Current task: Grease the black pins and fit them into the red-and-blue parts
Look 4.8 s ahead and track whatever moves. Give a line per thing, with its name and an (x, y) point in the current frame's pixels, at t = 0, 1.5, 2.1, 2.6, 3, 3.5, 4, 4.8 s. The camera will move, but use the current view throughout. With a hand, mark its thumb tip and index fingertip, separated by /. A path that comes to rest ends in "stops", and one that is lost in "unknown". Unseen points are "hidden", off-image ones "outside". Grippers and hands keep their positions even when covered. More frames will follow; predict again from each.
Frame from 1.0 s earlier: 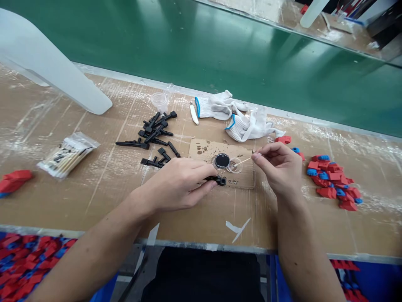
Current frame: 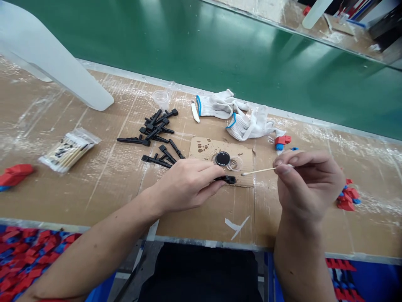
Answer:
wooden cotton swab: (259, 171) (248, 183) (248, 183) (248, 185) (249, 184) (247, 185) (247, 185) (265, 168)
right hand: (278, 163)/(290, 168) (250, 183)/(257, 179) (252, 183)/(260, 178) (250, 186)/(258, 182) (252, 185)/(259, 180) (251, 187)/(257, 185) (249, 187)/(254, 185) (275, 168)/(285, 163)

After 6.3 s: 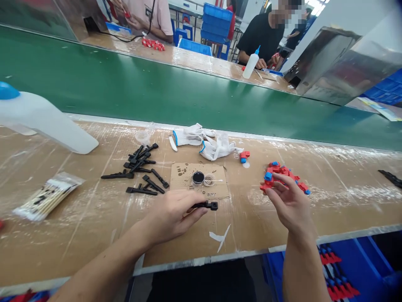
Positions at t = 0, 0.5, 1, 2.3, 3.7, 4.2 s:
black plastic pin: (204, 205) (212, 220) (211, 220) (209, 218) (199, 245) (199, 267)
red-and-blue plastic part: (268, 182) (225, 209) (223, 212) (223, 213) (220, 232) (221, 255)
left hand: (205, 208)/(205, 207) (216, 231)/(210, 216) (214, 232)/(210, 214) (212, 228)/(215, 199) (215, 248)/(214, 231) (215, 277)/(218, 252)
right hand: (265, 187)/(268, 173) (224, 227)/(229, 199) (225, 239)/(232, 206) (216, 232)/(223, 207) (220, 234)/(220, 228) (211, 272)/(228, 257)

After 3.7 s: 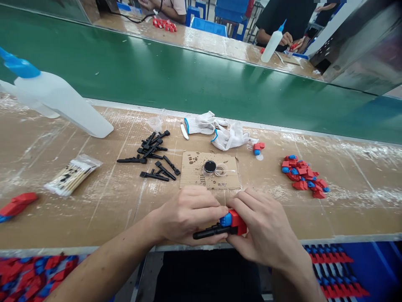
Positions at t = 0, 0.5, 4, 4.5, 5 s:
black plastic pin: (212, 232) (212, 252) hidden outside (284, 238)
red-and-blue plastic part: (234, 221) (233, 243) hidden outside (295, 264)
left hand: (229, 237)/(228, 220) (230, 264)/(233, 241) unknown
right hand: (233, 223)/(233, 218) (222, 258)/(240, 247) unknown

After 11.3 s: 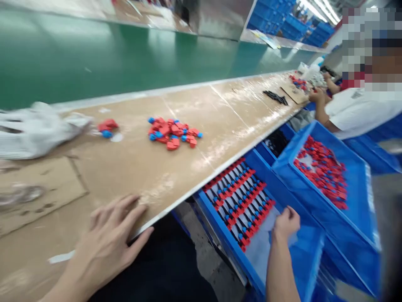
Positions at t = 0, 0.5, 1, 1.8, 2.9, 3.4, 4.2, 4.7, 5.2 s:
wooden cotton swab: hidden (31, 188) (31, 188) (31, 188) outside outside outside stops
red-and-blue plastic part: (173, 144) (173, 144) (186, 149) (152, 156) hidden hidden hidden hidden (111, 163)
left hand: (149, 223)/(148, 207) outside outside unknown
right hand: (284, 205)/(283, 201) (183, 147)/(189, 164) (176, 151)/(187, 150) (140, 163)/(143, 154) (3, 186)/(6, 191) (4, 184)/(3, 176) outside outside outside

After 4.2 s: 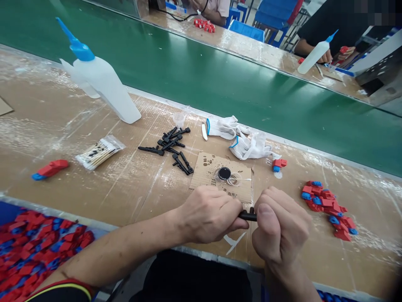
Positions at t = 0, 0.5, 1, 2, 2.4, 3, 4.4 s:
black plastic pin: (247, 216) (245, 223) (246, 226) (242, 229) (248, 209) (226, 196) (226, 186)
left hand: (252, 230)/(234, 220) (251, 238)/(231, 227) (253, 242)/(231, 230) (240, 227)/(223, 239) (245, 209)/(217, 217) (221, 198)/(211, 204) (221, 189)/(218, 191)
right hand: (258, 206)/(265, 232) (256, 204)/(268, 233) (247, 202)/(264, 227) (247, 210)/(256, 238) (271, 212)/(251, 215) (247, 180)/(245, 179) (251, 174)/(252, 172)

